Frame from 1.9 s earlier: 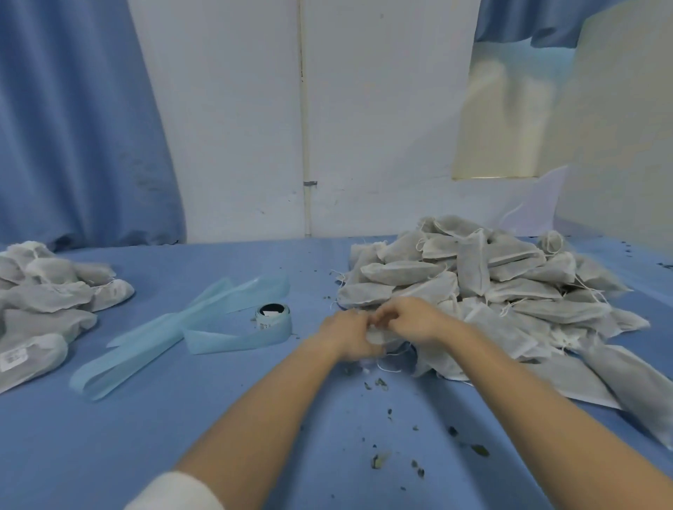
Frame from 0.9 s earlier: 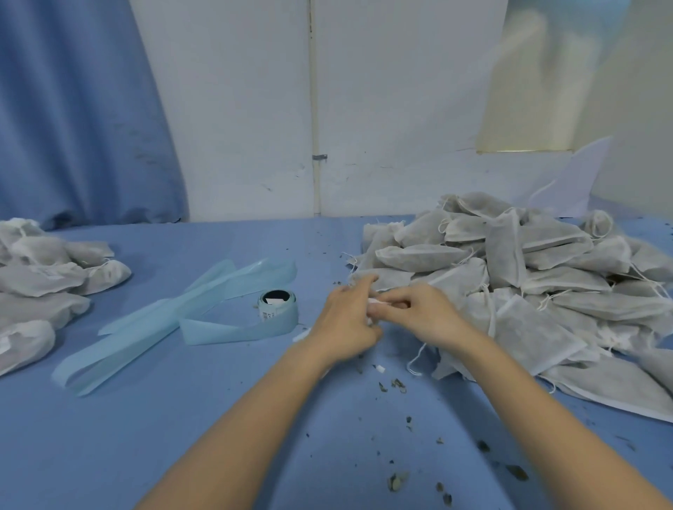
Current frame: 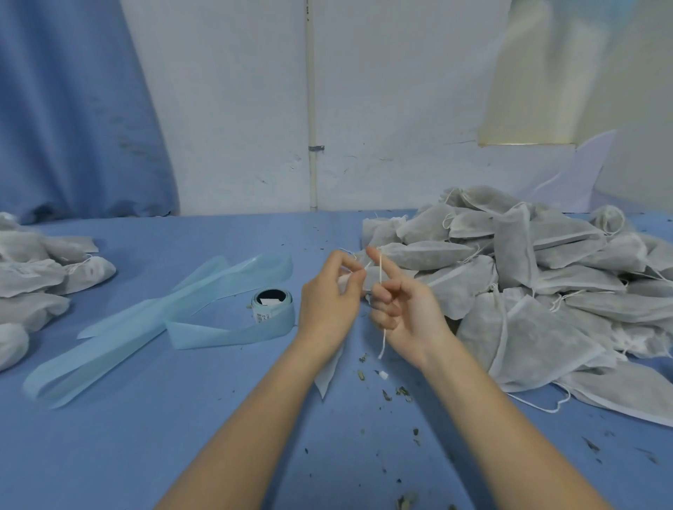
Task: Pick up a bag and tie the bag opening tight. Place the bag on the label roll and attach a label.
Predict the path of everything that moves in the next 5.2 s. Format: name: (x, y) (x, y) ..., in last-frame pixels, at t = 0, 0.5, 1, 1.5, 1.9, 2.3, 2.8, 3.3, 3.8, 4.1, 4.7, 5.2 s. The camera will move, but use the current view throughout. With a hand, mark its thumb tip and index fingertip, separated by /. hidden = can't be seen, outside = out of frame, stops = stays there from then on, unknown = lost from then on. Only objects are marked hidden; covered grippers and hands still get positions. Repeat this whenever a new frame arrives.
white mesh drawstring bag: (332, 355) (323, 369) (322, 365) (311, 371) (311, 353) (327, 345) (358, 385) (356, 357) (359, 305) (352, 306) (234, 266) (255, 270)
left hand: (360, 269)/(360, 273) (347, 286)/(357, 294) (351, 289)/(362, 298) (345, 289)/(349, 301) (356, 297)/(363, 286) (348, 295)/(349, 302) (342, 275)/(345, 277) (341, 269)/(333, 273) (354, 298)/(361, 295) (353, 269)/(362, 287) (218, 254)/(225, 255) (239, 253)/(245, 260)
right hand: (377, 288)/(364, 254) (357, 302)/(334, 277) (354, 291)/(354, 303) (358, 303)/(355, 306) (362, 297)/(355, 297) (363, 292)/(360, 297) (356, 283)/(355, 291) (370, 271)/(370, 271) (379, 277)/(377, 277) (357, 289)/(359, 289) (294, 328)/(300, 287) (252, 323)/(281, 297)

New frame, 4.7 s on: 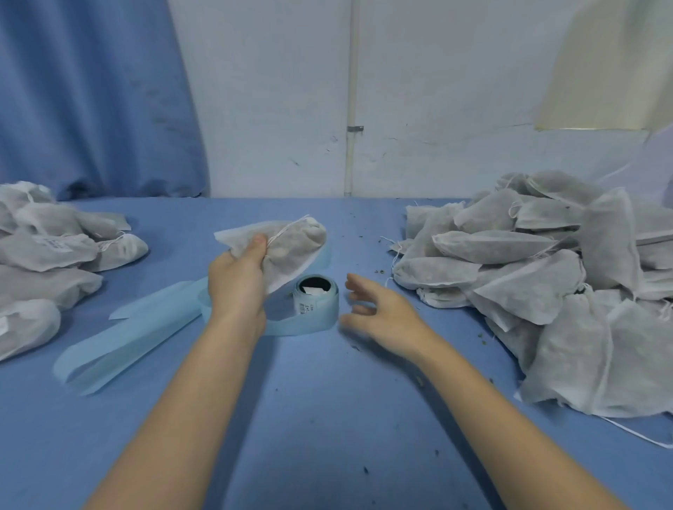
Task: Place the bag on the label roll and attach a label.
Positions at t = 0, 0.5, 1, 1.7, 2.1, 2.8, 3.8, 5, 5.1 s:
white mesh drawstring bag: (280, 248) (301, 254) (306, 264) (313, 265) (313, 266) (317, 262) (376, 272) hidden hidden
white barcode label: hidden hidden hidden (332, 305) (331, 304) (327, 324) (390, 277) hidden hidden
left hand: (261, 234)/(268, 236) (282, 234)/(287, 243) (288, 244)/(286, 254) (292, 244)/(288, 254) (291, 244)/(287, 257) (298, 239)/(297, 250) (384, 289)/(378, 260) (425, 247)/(430, 260) (460, 247)/(455, 250)
right hand: (339, 322)/(345, 277) (293, 313)/(323, 286) (314, 327)/(322, 288) (325, 324)/(340, 284) (326, 307)/(330, 299) (325, 327)/(331, 319) (387, 247)/(388, 248) (440, 260)/(422, 239) (478, 263)/(460, 241)

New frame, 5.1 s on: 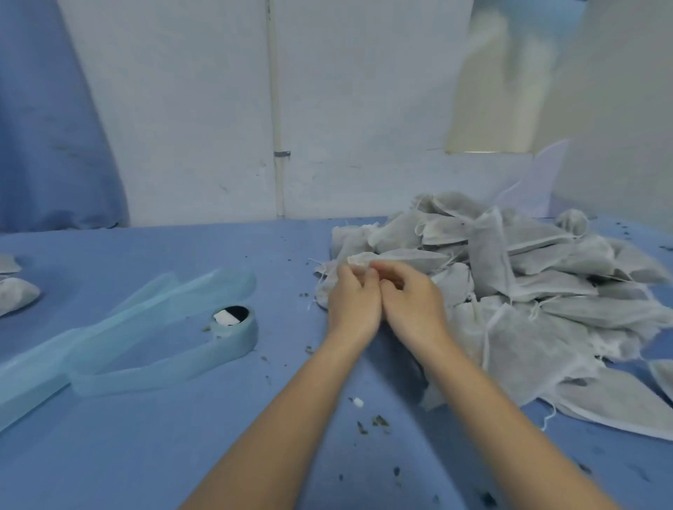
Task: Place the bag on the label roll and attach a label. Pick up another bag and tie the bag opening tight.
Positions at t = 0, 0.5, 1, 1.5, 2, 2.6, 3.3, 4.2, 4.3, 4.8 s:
white mesh drawstring bag: (405, 261) (392, 251) (324, 271) (312, 328) (282, 353) (268, 371) (283, 370) (254, 374) stops
left hand: (366, 268)/(364, 270) (381, 238)/(379, 242) (334, 277)/(307, 290) (334, 321)/(334, 255) (347, 308)/(337, 328) (340, 310)/(341, 321) (330, 312)/(344, 323) (322, 324)/(331, 335) (325, 327)/(332, 322) (330, 324)/(329, 327)
right hand: (382, 282)/(366, 263) (398, 268)/(385, 275) (365, 267)/(365, 305) (343, 298)/(333, 304) (373, 287)/(381, 335) (344, 328)/(324, 292) (337, 317)/(336, 328) (338, 327)/(334, 330) (337, 328)/(332, 332) (340, 319)/(332, 333)

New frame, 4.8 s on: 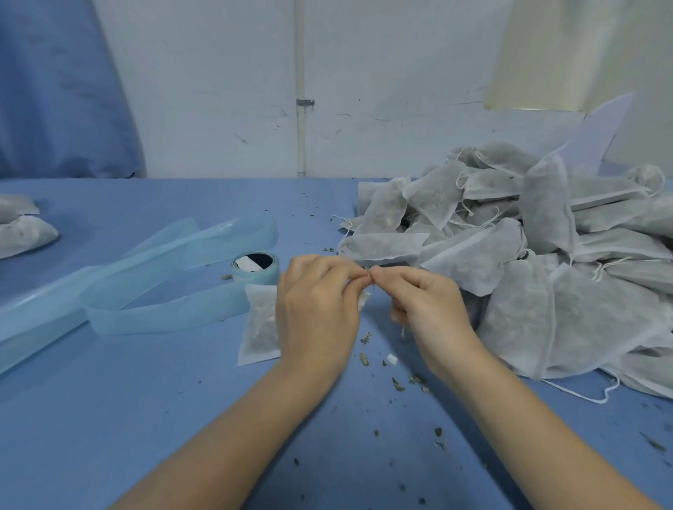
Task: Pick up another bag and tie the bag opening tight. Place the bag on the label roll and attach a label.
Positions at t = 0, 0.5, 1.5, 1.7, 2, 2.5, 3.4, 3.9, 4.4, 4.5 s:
white mesh drawstring bag: (273, 323) (286, 321) (373, 293) (361, 287) (360, 280) (243, 232) (245, 242) stops
label roll with trailing blue backing: (254, 270) (254, 270) (254, 270) (254, 270) (254, 270) (254, 270) (252, 282) stops
white barcode label: hidden hidden hidden hidden hidden hidden (271, 289) (270, 287) (256, 300) (242, 325)
left hand: (363, 271)/(361, 276) (363, 261)/(369, 270) (371, 269)/(380, 274) (359, 265)/(367, 269) (365, 246)/(378, 267) (219, 227)/(228, 220) (219, 232)/(217, 231) (216, 231)/(207, 236) stops
right hand: (373, 268)/(365, 282) (369, 265)/(365, 276) (398, 227)/(402, 229) (362, 261)/(369, 260) (364, 268)/(368, 270) (299, 280)/(303, 246) (225, 309)/(254, 259) (262, 289)/(269, 280) (235, 321)/(258, 310) (228, 341)/(246, 325)

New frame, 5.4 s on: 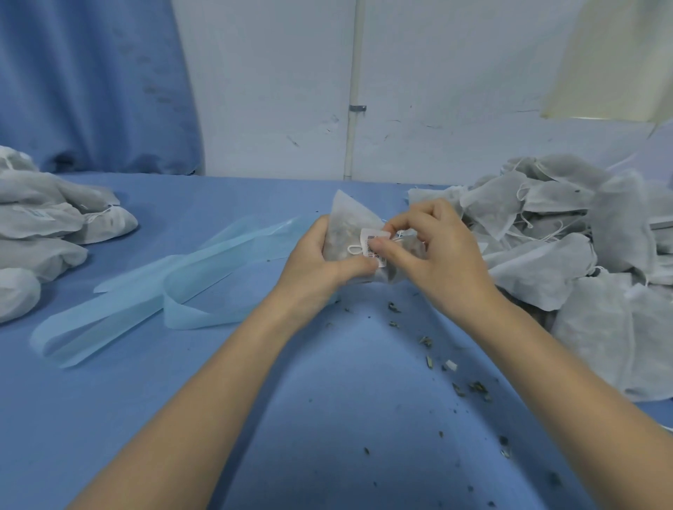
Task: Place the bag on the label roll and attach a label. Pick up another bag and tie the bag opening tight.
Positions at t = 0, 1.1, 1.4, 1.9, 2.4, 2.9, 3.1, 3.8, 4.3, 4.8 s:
white mesh drawstring bag: (363, 238) (296, 189) (128, 232) stops
white mesh drawstring bag: (437, 253) (437, 253) (437, 253) (449, 242) (464, 228) (389, 256) (390, 281) (347, 313) (342, 327) (328, 340)
white barcode label: (374, 243) (299, 177) (238, 198) (133, 232) stops
left hand: (376, 260)/(368, 231) (315, 181)/(322, 202) (308, 188)/(317, 191) (443, 268)/(452, 252) (466, 217)/(458, 232) (363, 256)/(346, 242) (375, 282)/(348, 226) (449, 274)/(434, 279) (418, 277)/(438, 282) (423, 281)/(424, 293)
right hand: (368, 243)/(377, 236) (317, 192)/(333, 187) (288, 209)/(265, 196) (453, 264)/(440, 247) (471, 264)/(480, 242) (458, 262)/(455, 301) (447, 272)/(458, 307) (452, 275)/(457, 299) (463, 275)/(469, 279) (430, 298)/(400, 258)

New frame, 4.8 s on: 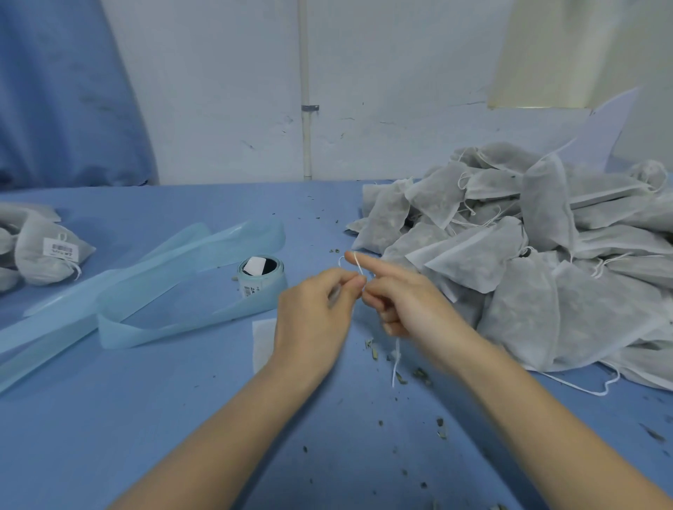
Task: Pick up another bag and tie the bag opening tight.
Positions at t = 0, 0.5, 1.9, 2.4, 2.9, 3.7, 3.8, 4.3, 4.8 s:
white mesh drawstring bag: (269, 342) (296, 341) (255, 342) (263, 343) (264, 343) (375, 314) (375, 310) (358, 308) (301, 257)
left hand: (359, 275)/(364, 286) (337, 265)/(354, 276) (345, 279)/(347, 295) (363, 277)/(367, 267) (354, 268)/(357, 267) (362, 263)/(331, 275) (363, 272)/(370, 298) (344, 253)/(353, 281) (297, 249)/(299, 246)
right hand: (370, 291)/(338, 254) (356, 284)/(362, 286) (357, 292)/(353, 298) (367, 284)/(366, 287) (358, 273)/(352, 278) (401, 238)/(406, 239) (407, 237)/(411, 238) (361, 295)/(369, 295) (347, 234)/(341, 240)

